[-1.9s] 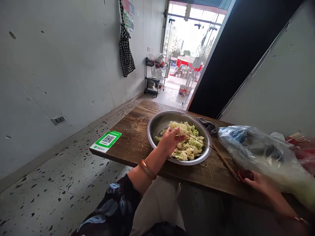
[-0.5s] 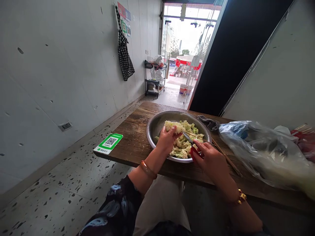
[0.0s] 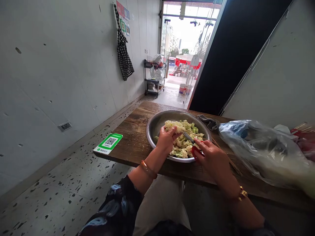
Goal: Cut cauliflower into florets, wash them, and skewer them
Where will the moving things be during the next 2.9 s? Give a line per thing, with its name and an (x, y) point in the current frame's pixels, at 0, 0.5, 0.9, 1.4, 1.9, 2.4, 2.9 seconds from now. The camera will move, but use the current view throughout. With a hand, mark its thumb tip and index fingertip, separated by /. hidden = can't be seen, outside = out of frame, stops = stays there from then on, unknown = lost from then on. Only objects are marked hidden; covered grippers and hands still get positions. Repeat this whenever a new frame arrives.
left hand: (178, 126)/(170, 125) (178, 126)/(172, 127) (177, 126)/(174, 128) stops

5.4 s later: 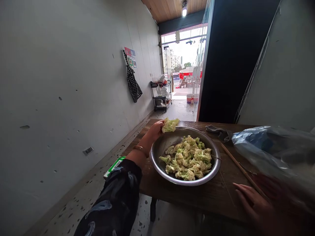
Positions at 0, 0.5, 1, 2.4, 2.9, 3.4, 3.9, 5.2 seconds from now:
thin bamboo skewer: hidden hidden hidden (220, 151) (214, 159) (208, 167) (202, 175) (184, 157)
small cauliflower floret: hidden hidden (169, 157) (174, 143) (176, 147) (175, 146) (174, 145) (179, 146)
left hand: (165, 128)/(168, 122) (171, 136)/(175, 132) (169, 158)/(167, 156) (176, 139)/(173, 141) (178, 145)/(174, 146) (177, 147)/(174, 146) (175, 145)/(172, 146) (179, 147)/(174, 146)
right hand: (237, 193)/(232, 185) (236, 194)/(233, 187) (237, 193)/(234, 186) (225, 160)/(221, 153) (200, 150)/(201, 153) (206, 159)/(202, 151) (208, 185)/(201, 174) (190, 168)/(185, 161)

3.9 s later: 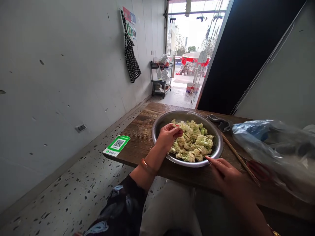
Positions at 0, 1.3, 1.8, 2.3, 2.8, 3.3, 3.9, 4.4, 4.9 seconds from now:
thin bamboo skewer: (206, 157) (190, 139) (190, 139) (192, 138) (197, 139) (193, 139) (197, 143) (195, 138) (195, 137)
small cauliflower floret: (181, 127) (187, 128) (188, 128) (191, 129) (199, 135) (195, 136) (198, 138) (200, 137) (198, 136)
left hand: (182, 127)/(178, 128) (187, 129)/(181, 128) (187, 129)/(182, 128) (190, 131)/(184, 129) (198, 139)/(194, 137) (196, 134)/(192, 138) (199, 137)/(194, 142) (178, 144)/(179, 145) (177, 142)/(177, 144)
right hand: (212, 166)/(205, 157) (196, 150)/(191, 143) (196, 150)/(191, 142) (197, 148)/(191, 142) (199, 146)/(194, 142) (194, 146)/(191, 141) (198, 146)/(193, 143) (198, 144)/(194, 140) (197, 144)/(193, 140)

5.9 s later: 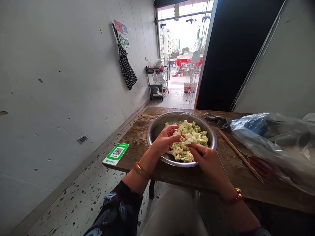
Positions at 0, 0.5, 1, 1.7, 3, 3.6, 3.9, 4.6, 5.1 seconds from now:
small cauliflower floret: (177, 133) (174, 131) (174, 130) (174, 130) (186, 135) (183, 139) (185, 139) (187, 137) (188, 137)
left hand: (182, 134)/(181, 129) (178, 132)/(174, 127) (176, 131)/(173, 127) (177, 132)/(172, 128) (187, 139)/(184, 135) (184, 137)/(181, 137) (185, 138)/(182, 139) (179, 137)/(180, 139) (174, 147)/(177, 149)

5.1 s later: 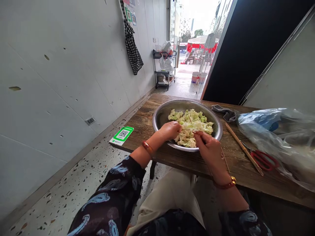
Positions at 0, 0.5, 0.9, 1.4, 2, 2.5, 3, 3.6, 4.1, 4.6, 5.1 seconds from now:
thin bamboo skewer: (194, 130) (191, 133) (189, 133) (189, 134) (190, 135) (190, 135) (190, 136) (190, 133) (187, 132) (191, 132) (199, 131)
small cauliflower floret: (197, 127) (193, 129) (192, 129) (192, 130) (192, 131) (192, 131) (192, 131) (192, 128) (189, 128) (193, 128) (201, 127)
small cauliflower floret: (192, 125) (189, 127) (187, 127) (187, 128) (187, 129) (187, 129) (188, 129) (188, 126) (186, 124) (191, 124) (198, 124)
small cauliflower floret: (179, 132) (175, 122) (179, 125) (178, 123) (179, 125) (179, 126) (180, 126) (184, 123) (182, 121) (189, 121) (196, 121)
left hand: (177, 134)/(180, 136) (180, 117)/(175, 121) (182, 119)/(179, 123) (180, 118)/(177, 120) (180, 121)/(178, 123) (181, 122)/(178, 124) (182, 122)/(179, 124) (185, 121)/(185, 126) (183, 117)/(181, 121) (190, 115)/(189, 119) (197, 119)/(195, 125)
right hand: (196, 135)/(192, 134) (193, 136)/(189, 138) (191, 136)/(188, 136) (190, 137)/(188, 138) (191, 138)/(189, 140) (191, 138)/(190, 140) (191, 138)/(189, 140) (191, 136)/(189, 140) (189, 136)/(186, 135) (192, 134)/(188, 133) (197, 133)/(195, 142)

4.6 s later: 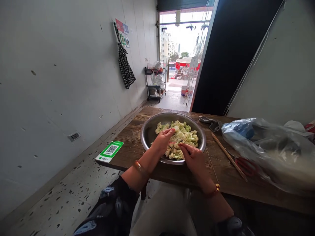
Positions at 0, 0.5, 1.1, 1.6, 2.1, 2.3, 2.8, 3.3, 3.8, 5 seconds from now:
thin bamboo skewer: (181, 144) (187, 142) (189, 139) (189, 140) (187, 142) (185, 143) (183, 144) stops
small cauliflower floret: (182, 140) (188, 139) (191, 135) (191, 136) (190, 137) (187, 139) (183, 141) stops
small cauliflower floret: (180, 136) (186, 136) (188, 132) (189, 133) (187, 135) (184, 136) (180, 138) stops
small cauliflower floret: (177, 134) (183, 134) (186, 130) (187, 130) (185, 132) (181, 134) (178, 136) stops
left hand: (178, 128)/(178, 132) (184, 132)/(183, 137) (175, 133)/(177, 134) (177, 145)/(176, 145) (171, 132)/(168, 130) (168, 131)/(168, 126) (170, 127)/(169, 126) (168, 125)/(168, 125) (168, 129)/(167, 127) (169, 130)/(165, 129)
right hand: (181, 146)/(178, 145) (185, 144)/(185, 153) (188, 141)/(189, 150) (189, 142)/(189, 151) (188, 143)/(190, 153) (185, 145)/(188, 155) (182, 146)/(185, 155) stops

